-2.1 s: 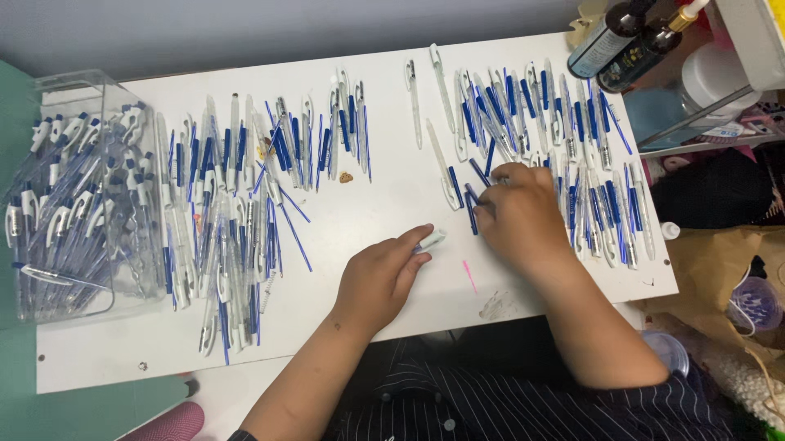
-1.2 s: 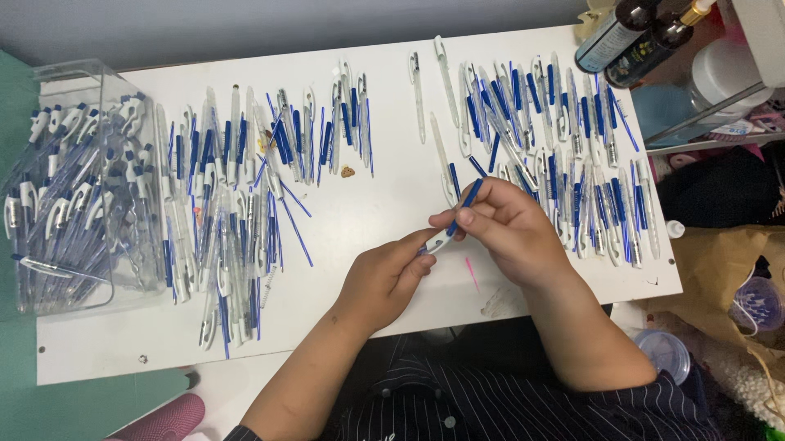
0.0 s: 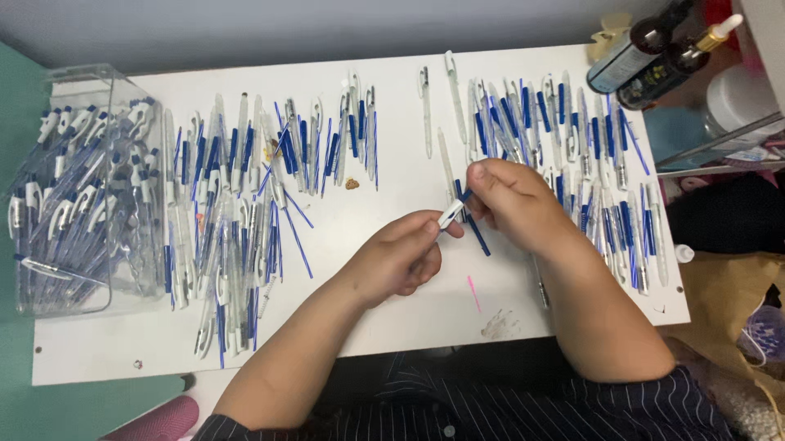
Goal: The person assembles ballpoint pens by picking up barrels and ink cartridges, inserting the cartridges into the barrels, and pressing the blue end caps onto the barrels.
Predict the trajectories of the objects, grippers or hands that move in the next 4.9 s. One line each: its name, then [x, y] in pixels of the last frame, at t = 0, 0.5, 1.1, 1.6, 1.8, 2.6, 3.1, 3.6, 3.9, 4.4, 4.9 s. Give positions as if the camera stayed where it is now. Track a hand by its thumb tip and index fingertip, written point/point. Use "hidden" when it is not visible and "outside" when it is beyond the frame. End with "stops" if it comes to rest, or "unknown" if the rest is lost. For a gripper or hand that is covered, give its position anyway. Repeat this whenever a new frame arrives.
clear pen barrel with white clip: [432, 233] [414, 224] [423, 249] [429, 246] [429, 248] [431, 250] [434, 250] [424, 240] [415, 232] [402, 200] [3, 237]
blue pen end cap: [459, 203] [430, 179] [449, 199] [458, 194] [459, 195] [461, 202] [467, 204] [448, 187] [437, 186] [411, 157] outside
left hand: [433, 227]/[459, 229] [411, 212]/[443, 205] [424, 226]/[461, 225] [429, 224]/[464, 227] [430, 225]/[465, 229] [432, 231]/[466, 230] [434, 233]/[467, 238] [425, 221]/[461, 221] [413, 212]/[449, 215] [400, 204]/[416, 182] [23, 277]/outside
right hand: [470, 170]/[468, 204] [464, 182]/[440, 186] [459, 190]/[452, 183] [468, 177]/[459, 182] [466, 183]/[460, 185] [461, 190]/[454, 193] [473, 190]/[468, 196] [460, 186]/[447, 175] [455, 195]/[440, 169] [499, 158]/[504, 117] [549, 135]/[538, 118]

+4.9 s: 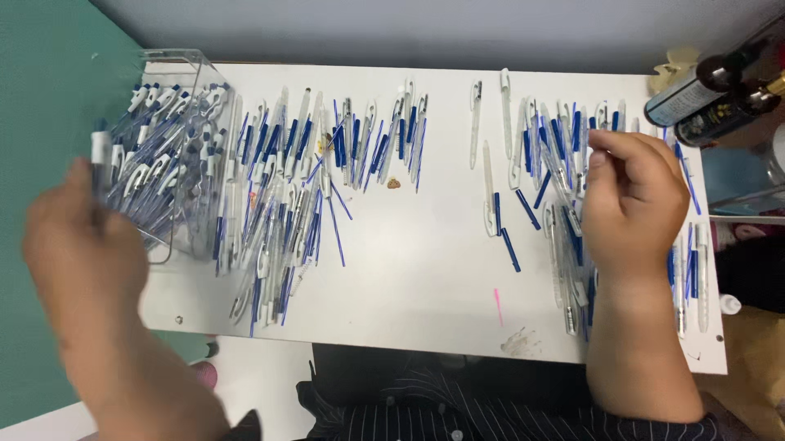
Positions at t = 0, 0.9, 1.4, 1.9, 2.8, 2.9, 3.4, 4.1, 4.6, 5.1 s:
clear pen barrel with white clip: [488, 189] [488, 189] [474, 189] [450, 220] [443, 217] [445, 216] [451, 208] [455, 211] [453, 205] [447, 199]
small metal spring: hidden hidden hidden hidden hidden [586, 145] [513, 188] [514, 186] [520, 185] hidden
left hand: [109, 221]/[89, 160] [430, 189]/[438, 174] [446, 206]/[452, 189] [452, 225]/[463, 211] [451, 222]/[458, 207] [452, 223]/[460, 209] [463, 203]/[472, 197] [465, 207]/[478, 207] [460, 203]/[472, 205] [455, 194]/[460, 188]
right hand: [603, 156]/[595, 137] [512, 220]/[517, 214] [496, 218]/[507, 215] [491, 224]/[486, 206] [586, 142]/[587, 134] [590, 144]/[592, 139] [518, 193]/[519, 181] [522, 193]/[518, 183] [527, 192]/[522, 178] [534, 186]/[533, 176]

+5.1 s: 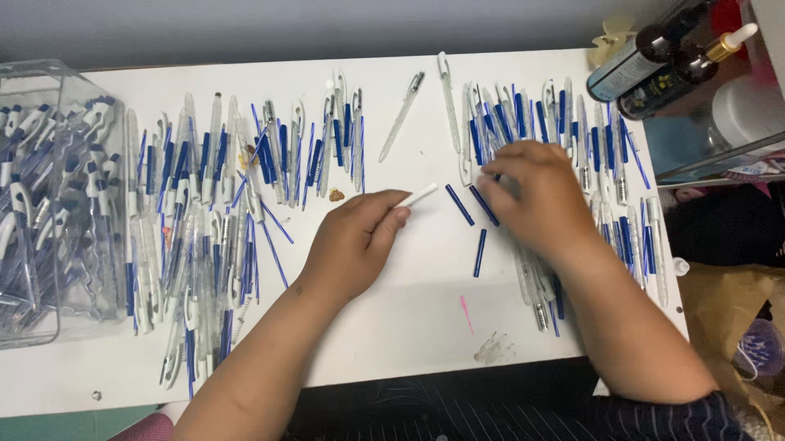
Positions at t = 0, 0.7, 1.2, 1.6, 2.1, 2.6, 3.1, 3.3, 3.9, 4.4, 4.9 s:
clear pen barrel with white clip: [396, 208] [395, 207] [397, 208] [401, 210] [392, 205] [401, 211] [405, 230] [419, 233] [400, 211] [406, 214] [406, 219]
blue pen end cap: [480, 252] [480, 252] [480, 252] [480, 252] [480, 252] [480, 252] [480, 252] [480, 252] [480, 252] [467, 253] [481, 196]
thin blue ink cartridge: hidden hidden hidden hidden [507, 166] [499, 182] [494, 201] [497, 207] [406, 207] [408, 213] [408, 218]
left hand: [404, 206]/[409, 196] [401, 207]/[403, 194] [402, 207]/[405, 196] [406, 207]/[409, 196] [397, 206]/[403, 206] [402, 214]/[415, 223] [416, 230]/[424, 238] [424, 237]/[438, 239] [405, 214]/[418, 209] [408, 219]/[413, 227] [411, 227]/[415, 240]
right hand: [488, 183]/[486, 171] [494, 159]/[488, 148] [486, 162]/[486, 153] [486, 169]/[492, 163] [519, 176]/[519, 174] [562, 176]/[551, 171] [551, 186]/[539, 186] [509, 205]/[505, 190] [498, 187]/[495, 171] [482, 250]/[472, 249] [510, 195]/[504, 186]

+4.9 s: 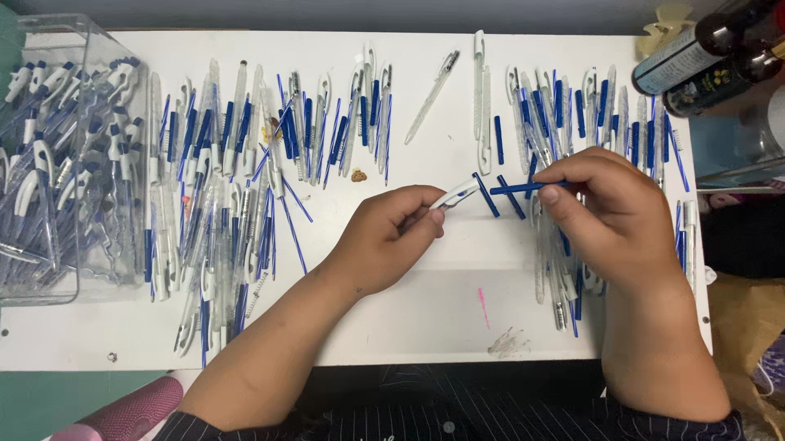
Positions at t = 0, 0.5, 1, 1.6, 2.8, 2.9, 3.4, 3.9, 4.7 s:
clear pen barrel with white clip: [433, 207] [440, 219] [449, 229] [454, 232] [452, 227] [447, 219] [275, 159] outside hidden
blue pen end cap: [518, 189] [514, 196] [499, 215] [508, 211] [491, 196] [485, 187] [276, 87] hidden hidden
left hand: [438, 216]/[440, 229] [444, 228]/[458, 232] [449, 236]/[466, 228] [458, 245]/[474, 239] [454, 239]/[471, 218] [449, 231]/[466, 208] [275, 187]/[263, 145] [14, 187]/outside [267, 181]/[285, 173]
right hand: [546, 189]/[540, 180] [542, 191]/[533, 185] [514, 211]/[510, 206] [512, 217]/[492, 189] [497, 199]/[487, 178] [494, 206]/[489, 173] [656, 149]/[672, 100] [536, 171]/[530, 156] [479, 206]/[461, 193]

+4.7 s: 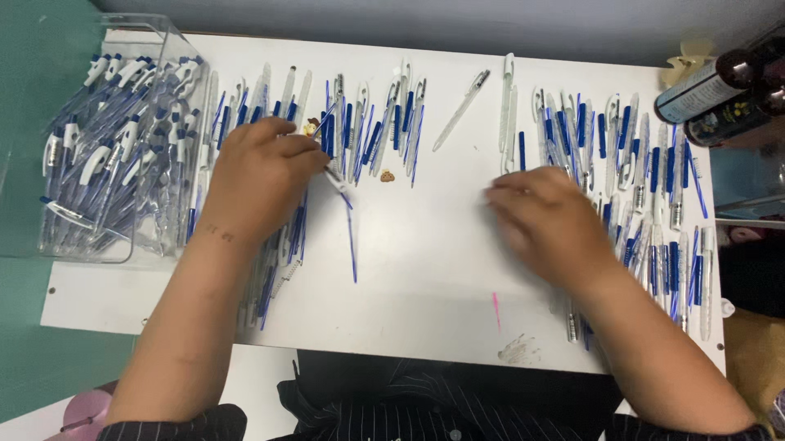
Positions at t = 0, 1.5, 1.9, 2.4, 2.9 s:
clear pen barrel with white clip: [324, 168] [316, 154] [317, 164] [361, 185] [349, 175]
left hand: [304, 170]/[321, 165] [318, 153]/[324, 130] [324, 160]/[341, 136] [366, 183]/[387, 161] [353, 178]/[364, 149]
right hand: [498, 207]/[483, 194] [339, 165]/[347, 172] [344, 161]/[341, 165] [401, 127]/[396, 117] [405, 160]/[391, 142]

